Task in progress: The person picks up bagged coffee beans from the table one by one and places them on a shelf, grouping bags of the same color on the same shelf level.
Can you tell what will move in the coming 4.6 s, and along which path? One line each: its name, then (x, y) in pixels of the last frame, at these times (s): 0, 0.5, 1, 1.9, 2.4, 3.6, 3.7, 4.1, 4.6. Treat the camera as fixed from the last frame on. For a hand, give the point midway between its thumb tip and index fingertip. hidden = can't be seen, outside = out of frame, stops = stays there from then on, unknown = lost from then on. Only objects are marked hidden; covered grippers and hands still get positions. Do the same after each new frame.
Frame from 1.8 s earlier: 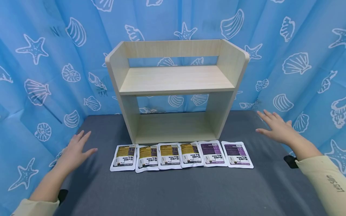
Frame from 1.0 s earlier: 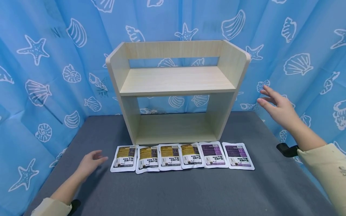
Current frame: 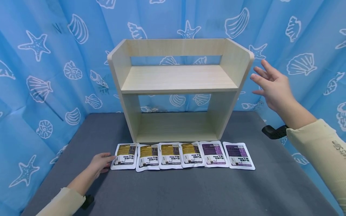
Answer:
yellow and white coffee bag: (125, 156) (125, 156) (125, 156) (119, 156) (121, 152) (133, 148) (134, 147) (141, 142) (150, 137)
left hand: (115, 156) (119, 158) (118, 158) (111, 158) (112, 155) (123, 150) (125, 148) (131, 142) (139, 136)
right hand: (259, 65) (255, 59) (248, 59) (247, 62) stops

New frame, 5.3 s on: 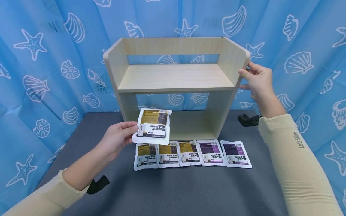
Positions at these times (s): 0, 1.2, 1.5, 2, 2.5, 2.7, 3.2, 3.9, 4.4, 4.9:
yellow and white coffee bag: (153, 126) (170, 104) (175, 99) (181, 93) (187, 85) (190, 82) (195, 76) (204, 72) (208, 71) (208, 71)
left hand: (141, 125) (158, 101) (163, 97) (170, 90) (177, 82) (181, 80) (188, 76) (196, 72) stops

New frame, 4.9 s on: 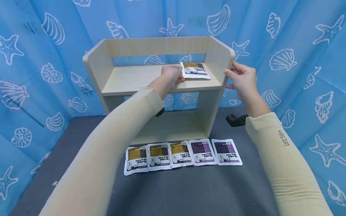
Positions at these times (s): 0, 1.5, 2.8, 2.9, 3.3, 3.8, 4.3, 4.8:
left hand: (184, 71) (171, 72) (141, 97) (138, 98) (132, 105) (128, 114) (124, 123) (121, 129)

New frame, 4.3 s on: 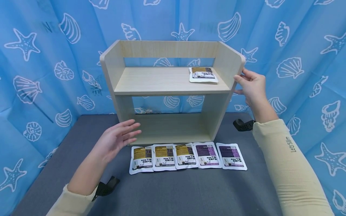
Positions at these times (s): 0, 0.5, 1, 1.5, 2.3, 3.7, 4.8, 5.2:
left hand: (135, 122) (131, 128) (129, 134) (129, 139) (125, 147) (134, 159) (132, 159) (130, 158)

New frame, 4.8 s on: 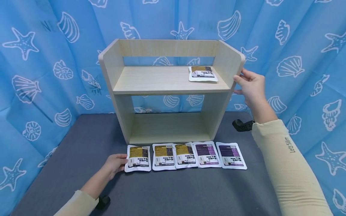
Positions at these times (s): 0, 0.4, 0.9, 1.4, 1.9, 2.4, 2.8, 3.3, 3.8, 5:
yellow and white coffee bag: (138, 158) (137, 157) (137, 155) (136, 150) (138, 144) (139, 140) (142, 137) (143, 130) (146, 124) (150, 100)
left hand: (131, 159) (130, 158) (129, 155) (128, 151) (129, 143) (129, 139) (131, 135) (132, 128) (135, 122) (139, 100)

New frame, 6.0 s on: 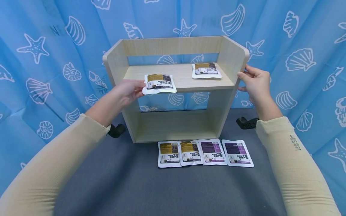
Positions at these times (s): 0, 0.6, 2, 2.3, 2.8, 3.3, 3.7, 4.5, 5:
yellow and white coffee bag: (159, 83) (165, 78) (178, 70) stops
left hand: (150, 82) (155, 76) (168, 68) (168, 68) (164, 68) (154, 72) (149, 81) (151, 104) (150, 120)

